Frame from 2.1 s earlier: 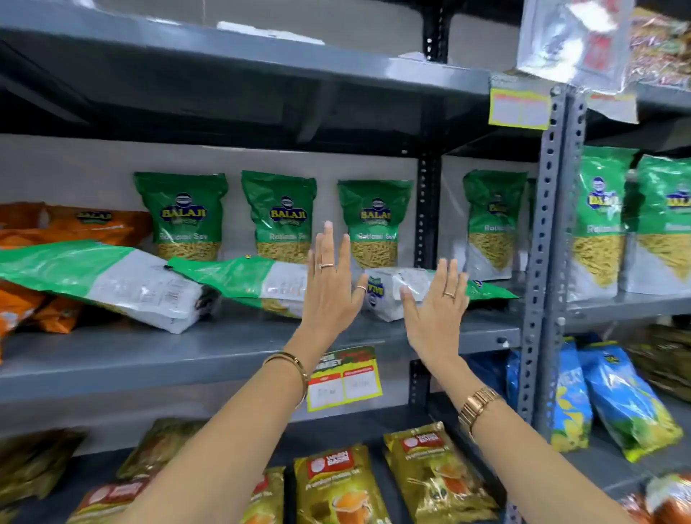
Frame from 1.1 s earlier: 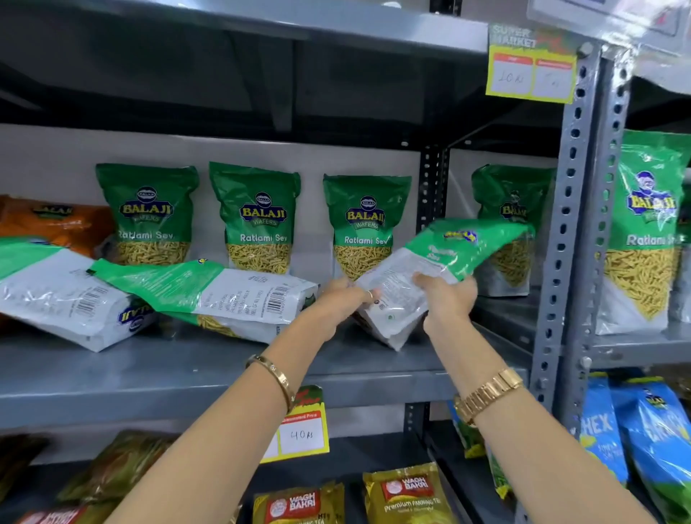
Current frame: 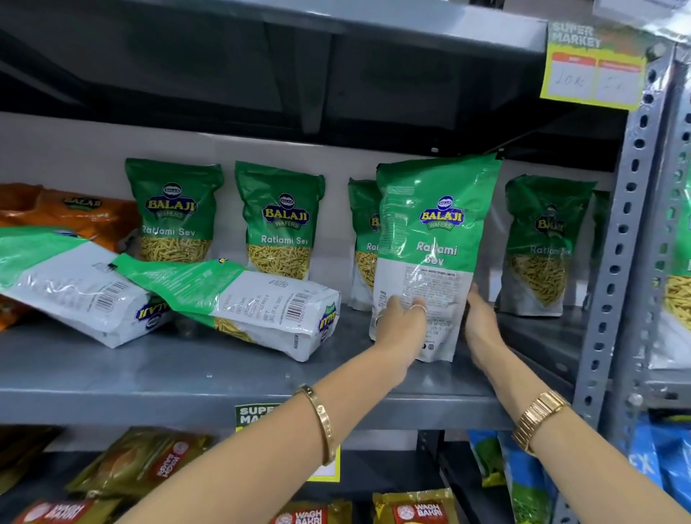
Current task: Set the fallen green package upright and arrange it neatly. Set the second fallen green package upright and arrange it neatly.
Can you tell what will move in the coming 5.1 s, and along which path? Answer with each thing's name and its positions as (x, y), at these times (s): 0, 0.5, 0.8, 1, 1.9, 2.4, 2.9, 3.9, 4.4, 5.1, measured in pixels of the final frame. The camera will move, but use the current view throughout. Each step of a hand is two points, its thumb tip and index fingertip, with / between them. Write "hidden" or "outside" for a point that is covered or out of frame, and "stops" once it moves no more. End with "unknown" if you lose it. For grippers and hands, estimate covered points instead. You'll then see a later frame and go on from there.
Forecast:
green Balaji Ratlami Sev pouch: (430, 257) (414, 256) (419, 253) (417, 247) (427, 250) (444, 248) (443, 256) stops
green Balaji Ratlami Sev pouch: (232, 300) (232, 300) (232, 300) (232, 300) (232, 300) (232, 300) (232, 300) (253, 273) (273, 241) (265, 239)
left hand: (414, 299)/(407, 300) (369, 277)/(385, 305) (393, 288)/(395, 303) (385, 295)/(382, 302) (384, 305)/(369, 313) (394, 310)/(378, 322) (266, 262)/(229, 241) (264, 289)/(244, 271) (237, 293)/(241, 240) (203, 232)/(247, 256)
right hand: (461, 282)/(439, 291) (451, 281)/(441, 299) (438, 290)/(432, 292) (437, 292)/(447, 292) (437, 299)/(438, 309) (469, 301)/(462, 309) (360, 251)/(361, 236) (292, 266)/(308, 295) (264, 298)/(301, 295) (255, 293)/(272, 281)

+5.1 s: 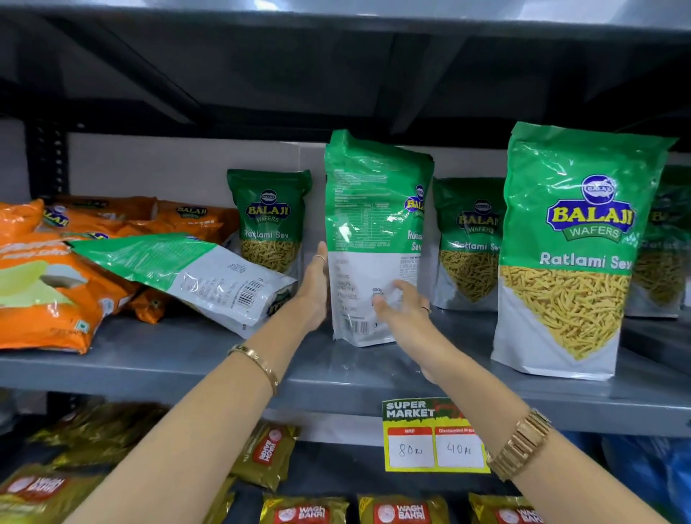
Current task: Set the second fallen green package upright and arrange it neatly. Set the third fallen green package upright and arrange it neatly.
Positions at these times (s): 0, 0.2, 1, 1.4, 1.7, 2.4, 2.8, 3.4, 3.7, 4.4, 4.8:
green Balaji Ratlami Sev pouch: (375, 240) (376, 244) (379, 244) (382, 242) (381, 243) (393, 247) stops
green Balaji Ratlami Sev pouch: (189, 276) (189, 276) (189, 276) (189, 276) (189, 276) (189, 276) (189, 276) (189, 276) (199, 275) (218, 273) (248, 238)
left hand: (323, 235)/(358, 257) (322, 240)/(359, 273) (349, 249)/(361, 269) (364, 279)/(334, 285) (360, 283)/(331, 283) (360, 301)/(330, 296) (360, 292)/(324, 294) (262, 277)/(220, 247) (208, 271)/(158, 270) (229, 284)/(219, 284) (200, 292)/(213, 249)
right hand: (378, 291)/(386, 280) (401, 264)/(394, 277) (407, 271)/(399, 284) (414, 274)/(411, 284) (406, 277)/(412, 282) (422, 291)/(427, 297) (423, 295)/(423, 296) (373, 264)/(379, 226) (264, 235)/(282, 205) (253, 266)/(255, 291) (237, 295)/(261, 305)

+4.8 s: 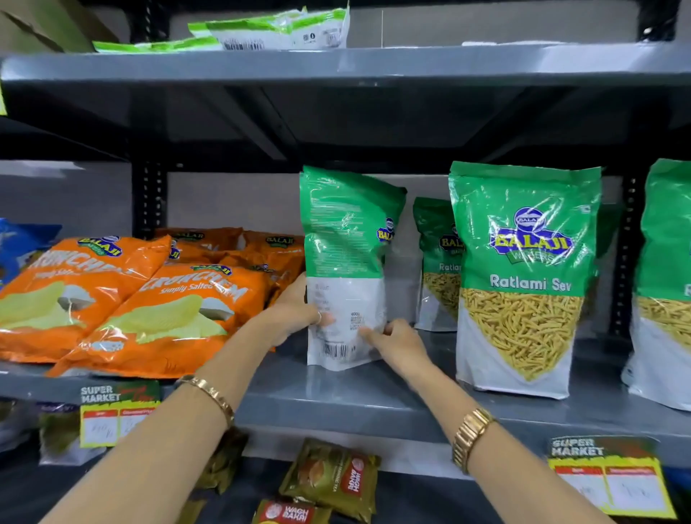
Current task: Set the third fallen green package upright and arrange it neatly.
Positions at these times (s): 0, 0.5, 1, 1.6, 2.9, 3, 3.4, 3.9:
left hand: (327, 322)/(331, 281) (305, 282)/(334, 290) (334, 310)/(324, 307) (312, 280)/(318, 284) (318, 302)/(299, 307) (321, 300)/(297, 304) (347, 353)/(307, 293) (341, 351)/(312, 298)
right hand: (359, 326)/(377, 335) (371, 320)/(362, 310) (379, 299)/(363, 318) (370, 315)/(379, 303) (380, 338)/(383, 320) (378, 331)/(388, 314) (374, 181)/(373, 146) (374, 160)/(364, 156)

